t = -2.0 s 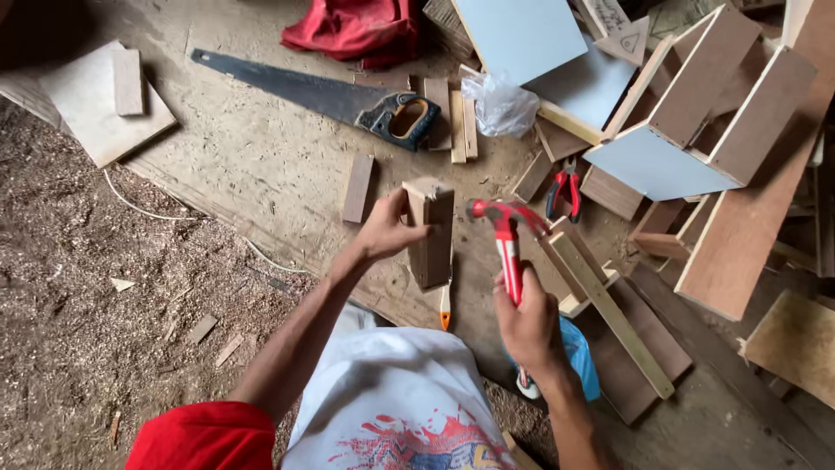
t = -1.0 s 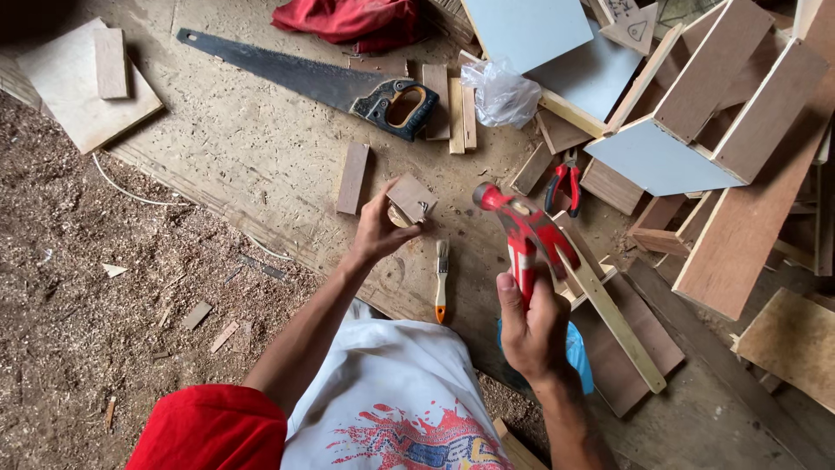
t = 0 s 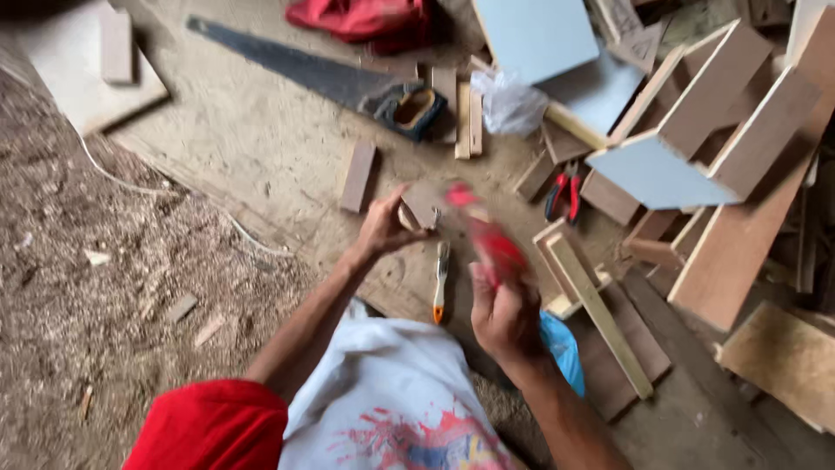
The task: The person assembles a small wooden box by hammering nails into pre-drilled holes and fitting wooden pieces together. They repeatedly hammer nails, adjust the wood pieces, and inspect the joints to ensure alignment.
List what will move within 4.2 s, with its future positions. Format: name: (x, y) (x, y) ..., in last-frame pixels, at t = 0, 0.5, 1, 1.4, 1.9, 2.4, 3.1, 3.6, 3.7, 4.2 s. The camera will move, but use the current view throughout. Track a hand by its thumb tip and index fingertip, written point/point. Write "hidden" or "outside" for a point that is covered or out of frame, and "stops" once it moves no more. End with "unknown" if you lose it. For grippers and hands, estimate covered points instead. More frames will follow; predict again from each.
red claw hammer: (491, 245) (497, 231) (495, 268) (485, 266) (497, 275) stops
small narrow wooden box: (419, 210) (420, 206) (409, 242) (415, 244) (407, 245) (415, 253) (398, 209) (410, 215) (410, 214) (407, 225)
left hand: (434, 234)/(421, 180) (425, 230)/(413, 179) (413, 212)/(420, 212) (424, 208)/(434, 221) (402, 206)/(421, 197) (404, 243)/(420, 210) (356, 203)/(390, 165) (390, 158)/(401, 152) (391, 159)/(402, 153) (386, 207)/(387, 187)
right hand: (471, 266)/(478, 254) (487, 254)/(495, 262) (491, 283)/(501, 276) (478, 268)/(485, 259) (425, 286)/(421, 255) (401, 280)/(415, 245) (385, 236)/(432, 207) (427, 254)/(458, 235) (428, 255)/(455, 240) (418, 254)/(453, 241)

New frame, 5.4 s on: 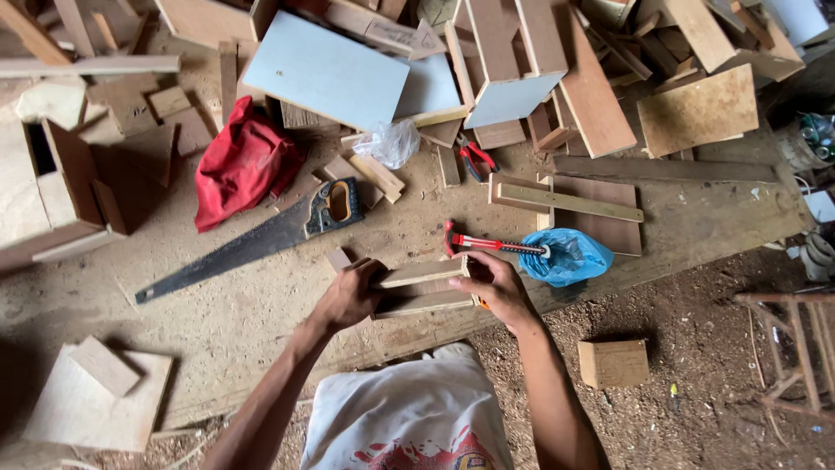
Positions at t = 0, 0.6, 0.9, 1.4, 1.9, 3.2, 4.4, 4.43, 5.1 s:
small narrow wooden box: (421, 287) (416, 247) (404, 235) (409, 231) (409, 230) (409, 240) (421, 256) (422, 256) (408, 272)
short plywood slat: (341, 260) (341, 260) (341, 260) (354, 250) (386, 255) (393, 236) (407, 251) (408, 252) (406, 268)
left hand: (386, 293)/(387, 274) (391, 258)/(385, 235) (388, 248)/(377, 218) (374, 281)/(338, 269) (387, 256)/(386, 253) (368, 220)/(393, 210) (427, 252)/(410, 235) (428, 251)/(408, 235) (405, 264)/(380, 261)
right hand: (454, 283)/(454, 259) (444, 250)/(439, 223) (433, 233)/(427, 204) (465, 269)/(468, 269) (444, 239)/(445, 219) (426, 253)/(410, 239) (434, 278)/(416, 255) (430, 275)/(415, 255) (424, 275)/(424, 266)

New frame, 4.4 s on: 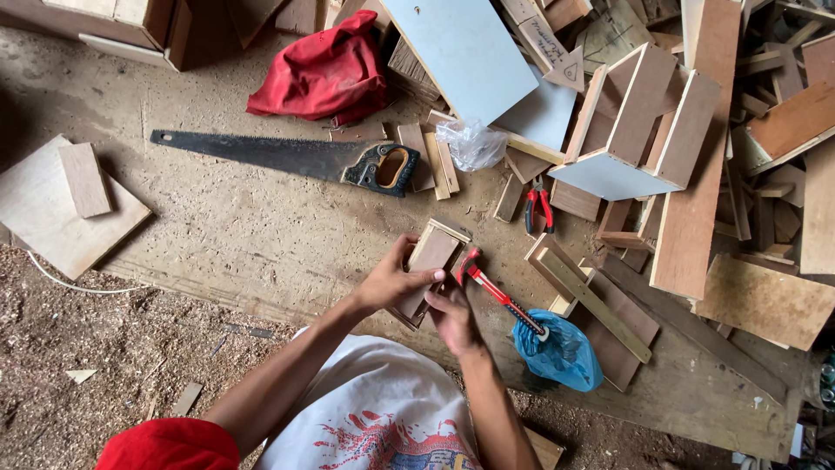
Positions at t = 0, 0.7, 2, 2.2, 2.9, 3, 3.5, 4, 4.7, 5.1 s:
small narrow wooden box: (431, 272) (404, 270) (426, 248) (426, 248) (426, 248) (426, 248) (406, 257) (402, 269) (406, 278) (406, 278)
short plywood slat: (425, 268) (406, 269) (428, 246) (428, 246) (428, 246) (428, 246) (408, 256) (406, 269) (410, 275) (401, 266)
short plywood slat: (415, 155) (415, 155) (415, 155) (415, 155) (415, 155) (415, 155) (415, 155) (415, 155) (438, 186) (479, 197)
left hand: (441, 274)/(430, 243) (406, 261)/(385, 243) (434, 339)/(472, 341) (436, 401)/(457, 402) (405, 199)/(412, 200) (395, 204)/(404, 194) (422, 256)/(390, 223) (406, 275)/(379, 248) (388, 296)/(367, 279) (407, 291)/(384, 262)
right hand: (427, 296)/(423, 264) (416, 282)/(421, 273) (559, 363)/(479, 323) (578, 407)/(477, 353) (440, 213)/(429, 223) (431, 215)/(424, 212) (417, 199)/(398, 178) (420, 192)/(441, 158) (436, 213)/(457, 196) (492, 222)/(490, 218)

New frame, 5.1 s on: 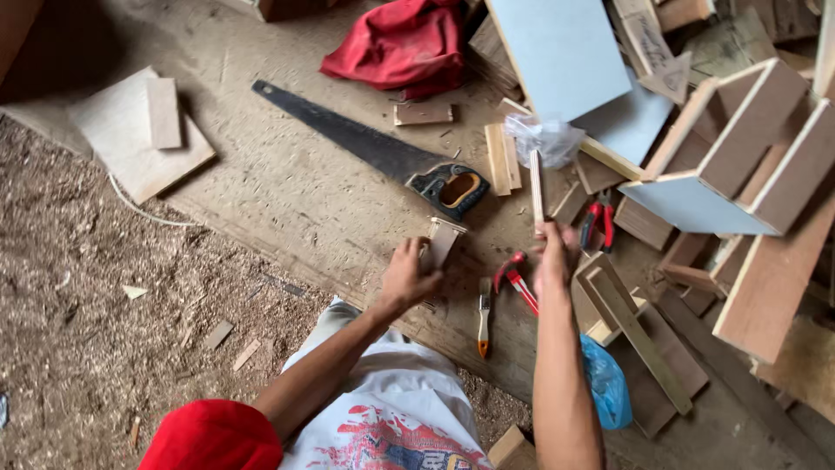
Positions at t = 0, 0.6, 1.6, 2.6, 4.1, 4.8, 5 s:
short plywood slat: (440, 247) (393, 243) (416, 243) (416, 235) (425, 255) (403, 243) (399, 246)
short plywood slat: (536, 192) (461, 266) (453, 262) (458, 249) (461, 246) (456, 243) (444, 227)
left hand: (440, 273)/(423, 239) (393, 257)/(383, 233) (426, 246)/(423, 228) (428, 242)/(427, 226) (442, 245)/(436, 234) (416, 252)/(391, 225) (411, 258)/(390, 232)
right hand: (545, 222)/(543, 218) (466, 303)/(448, 295) (465, 272)/(466, 257) (476, 255)/(486, 245) (463, 265)/(466, 259) (477, 274)/(478, 270) (481, 281)/(486, 272)

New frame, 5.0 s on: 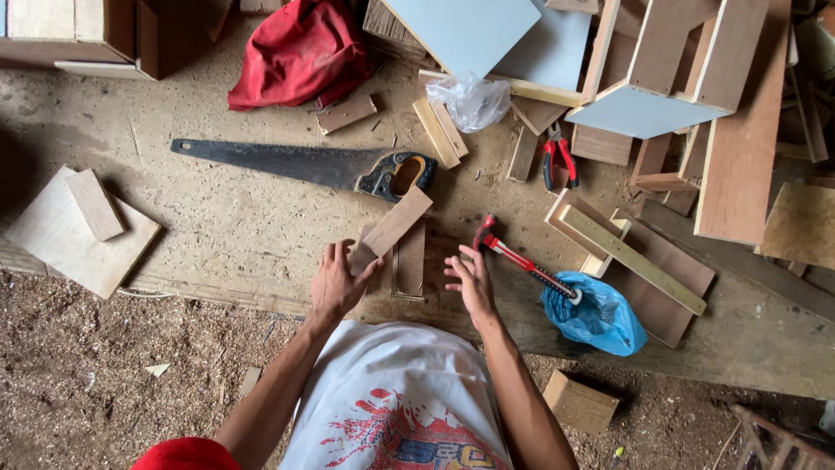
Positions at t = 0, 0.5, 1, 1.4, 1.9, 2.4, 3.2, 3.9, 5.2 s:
small narrow wooden box: (410, 258) (410, 258) (410, 258) (410, 258) (410, 258) (410, 258) (410, 258) (406, 273) (377, 261)
short plywood slat: (363, 255) (377, 271) (377, 271) (367, 250) (431, 278) (423, 280) (425, 283) (407, 271) (333, 279)
short plywood slat: (397, 221) (416, 224) (424, 242) (425, 240) (425, 240) (425, 240) (431, 241) (416, 240) (329, 233)
left hand: (379, 261)/(351, 242) (380, 237)/(378, 231) (380, 244)/(364, 230) (374, 272)/(347, 236) (410, 293)/(420, 264) (401, 274)/(388, 219) (405, 275)/(420, 245) (389, 278)/(405, 246) (323, 258)/(324, 235)
right hand: (455, 257)/(459, 245) (441, 228)/(458, 214) (451, 244)/(463, 245) (472, 250)/(474, 252) (477, 254)/(471, 254) (447, 283)/(448, 281) (426, 279)/(422, 280) (412, 270)/(415, 261) (396, 278)/(399, 250)

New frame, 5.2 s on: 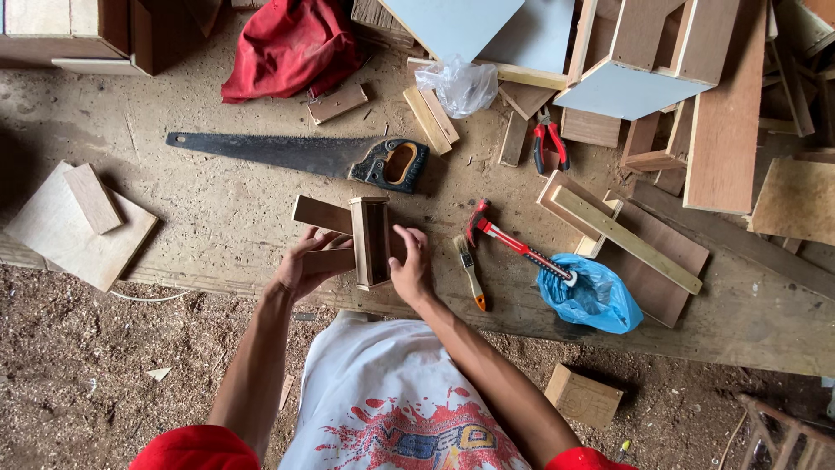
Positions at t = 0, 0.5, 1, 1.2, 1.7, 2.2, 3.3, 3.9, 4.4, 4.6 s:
small narrow wooden box: (372, 243) (370, 243) (393, 245) (393, 245) (404, 255) (408, 264) stops
short plywood slat: (329, 261) (333, 260) (352, 260) (353, 260) (362, 266) (369, 263) (376, 255) stops
short plywood slat: (324, 215) (325, 220) (346, 222) (347, 222) (362, 227) (376, 228) (394, 226) stops
left hand: (317, 239)/(319, 219) (312, 223)/(347, 237) (330, 224)/(347, 223) (332, 224)/(352, 227) (349, 227)/(369, 234) (365, 225)/(378, 231) (379, 218)/(376, 216) (378, 214)/(372, 219) (372, 214)/(370, 214) (371, 213)/(371, 217)
right hand: (392, 260)/(394, 233) (385, 266)/(394, 236) (402, 270)/(418, 240) (402, 270)/(427, 242) (414, 268)/(410, 252) (421, 265)/(413, 257) (424, 267)/(423, 259) stops

